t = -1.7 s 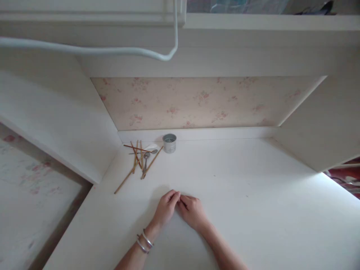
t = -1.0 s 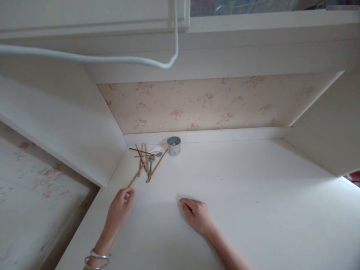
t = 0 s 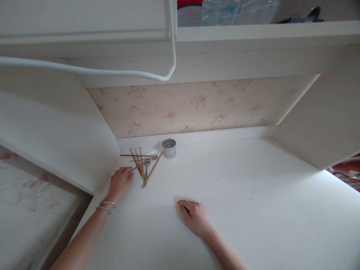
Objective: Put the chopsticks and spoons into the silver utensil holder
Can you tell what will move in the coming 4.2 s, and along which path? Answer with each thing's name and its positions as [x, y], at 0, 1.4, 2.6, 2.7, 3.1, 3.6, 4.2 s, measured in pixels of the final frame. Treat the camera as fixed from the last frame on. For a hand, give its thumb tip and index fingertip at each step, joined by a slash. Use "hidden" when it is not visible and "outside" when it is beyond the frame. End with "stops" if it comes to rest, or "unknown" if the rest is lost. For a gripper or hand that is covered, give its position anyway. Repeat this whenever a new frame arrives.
silver utensil holder: [169, 149] [169, 149] [169, 149] [169, 149] [169, 149] [171, 151] [189, 189]
wooden chopstick: [138, 167] [137, 176] [108, 237] [105, 239] [102, 240] [104, 239] [112, 235]
wooden chopstick: [135, 155] [138, 160] [109, 208] [107, 208] [104, 213] [103, 213] [110, 211]
wooden chopstick: [153, 169] [155, 175] [149, 215] [148, 215] [147, 216] [148, 215] [151, 215]
white ceramic spoon: [151, 153] [158, 155] [145, 189] [143, 190] [143, 190] [144, 189] [149, 188]
slim long-handled metal spoon: [147, 159] [157, 161] [143, 199] [142, 199] [141, 199] [141, 198] [146, 198]
metal spoon with wide handle: [146, 172] [149, 183] [137, 237] [135, 239] [135, 237] [136, 238] [139, 236]
left hand: [131, 173]/[131, 168] [161, 164]/[155, 155] [149, 200]/[138, 188] [147, 200]/[136, 188] [145, 201]/[134, 191] [147, 204]/[138, 194] [151, 204]/[142, 192]
right hand: [181, 205]/[176, 206] [182, 203]/[177, 204] [181, 208]/[176, 208] [181, 205]/[176, 206] [168, 164]/[170, 156] [172, 155]/[171, 153] [195, 200]/[192, 197]

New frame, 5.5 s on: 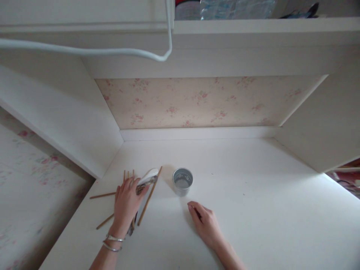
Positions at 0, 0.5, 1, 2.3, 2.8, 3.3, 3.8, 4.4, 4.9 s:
wooden chopstick: [115, 214] [119, 208] [119, 208] [130, 196] [134, 189] [176, 153] [186, 167] [176, 169] [176, 169]
metal spoon with wide handle: [135, 218] [136, 206] stops
left hand: [147, 186]/[141, 180] [185, 202]/[186, 209] [182, 203]/[183, 210] [136, 198]/[135, 195] [136, 191]/[137, 193] [172, 148]/[172, 148] [182, 164]/[182, 165] [178, 186]/[171, 167] [184, 198]/[173, 170]
right hand: [191, 207]/[187, 208] [184, 206]/[184, 213] [183, 207]/[184, 212] [182, 205]/[183, 213] [182, 206]/[183, 213] [183, 207]/[184, 213] [183, 207]/[185, 214] [185, 206]/[184, 217] [120, 201]/[124, 199]

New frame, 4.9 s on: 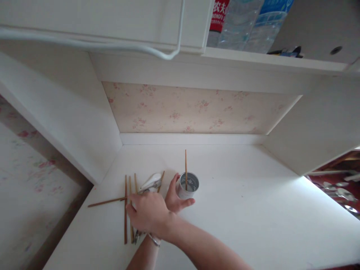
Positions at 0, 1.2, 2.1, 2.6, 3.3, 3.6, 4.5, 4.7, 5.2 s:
silver utensil holder: [188, 185] [188, 188] [191, 191] [192, 191] stops
wooden chopstick: [114, 200] [191, 162] [194, 172] [194, 172] [198, 170] [206, 165] [195, 173] stops
left hand: [193, 201]/[179, 174] [194, 198]/[189, 180] [195, 204]/[190, 183] [196, 205]/[191, 184] [196, 205]/[191, 184] [196, 205]/[190, 186] stops
right hand: [131, 206]/[133, 205] [189, 162]/[196, 149] [195, 171]/[192, 171] [194, 171]/[192, 172] [200, 168]/[196, 169] [208, 164]/[203, 164] [197, 173]/[191, 177] [197, 175]/[192, 177] [190, 205]/[194, 181]

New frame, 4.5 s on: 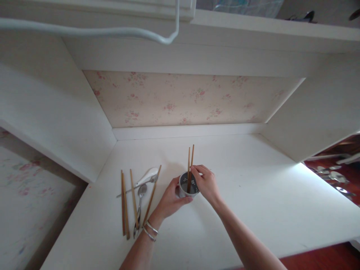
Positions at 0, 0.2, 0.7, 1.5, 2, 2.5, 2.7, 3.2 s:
wooden chopstick: [123, 202] [123, 202] [123, 202] [125, 202] [133, 186] [186, 157] [189, 163] [194, 168]
left hand: [193, 199]/[187, 179] [193, 199]/[187, 178] [190, 200]/[185, 180] [127, 198]/[122, 206] [135, 186]/[134, 191] [189, 162]/[186, 162] [189, 168]/[188, 167] [194, 169]/[192, 171]
right hand: [193, 167]/[188, 170] [193, 169]/[188, 170] [187, 199]/[191, 174] stops

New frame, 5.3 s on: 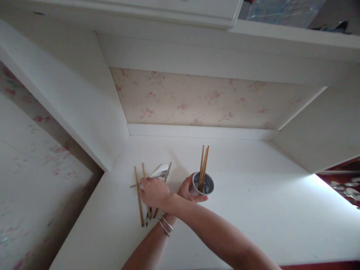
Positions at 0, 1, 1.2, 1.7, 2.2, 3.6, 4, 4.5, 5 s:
wooden chopstick: [146, 187] [211, 164] [220, 162] [206, 166] stops
left hand: [209, 200]/[201, 174] [208, 200]/[202, 174] [209, 200]/[202, 174] [209, 200]/[201, 174] [209, 200]/[202, 174] [211, 200]/[204, 174] [212, 203]/[206, 178] [156, 184]/[152, 187] [139, 186]/[136, 194]
right hand: [142, 190]/[141, 186] [211, 163]/[209, 162] [223, 159]/[220, 159] [207, 167]/[203, 169] [209, 181]/[207, 170] [210, 181]/[208, 167] [205, 197]/[203, 177] stops

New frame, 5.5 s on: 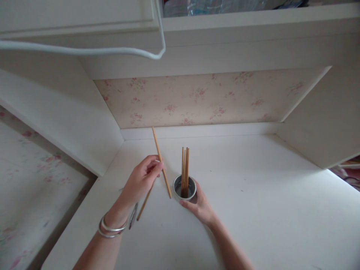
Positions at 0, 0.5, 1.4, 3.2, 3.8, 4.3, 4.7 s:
wooden chopstick: [161, 162] [180, 165] [181, 170] stops
wooden chopstick: [147, 197] [147, 197] [147, 197] [167, 164] [190, 168] stops
left hand: [163, 164]/[163, 162] [181, 167]/[180, 168] [186, 197]/[177, 171] [190, 201]/[184, 177] [192, 200]/[183, 178] [193, 200]/[183, 177] [191, 205]/[185, 180]

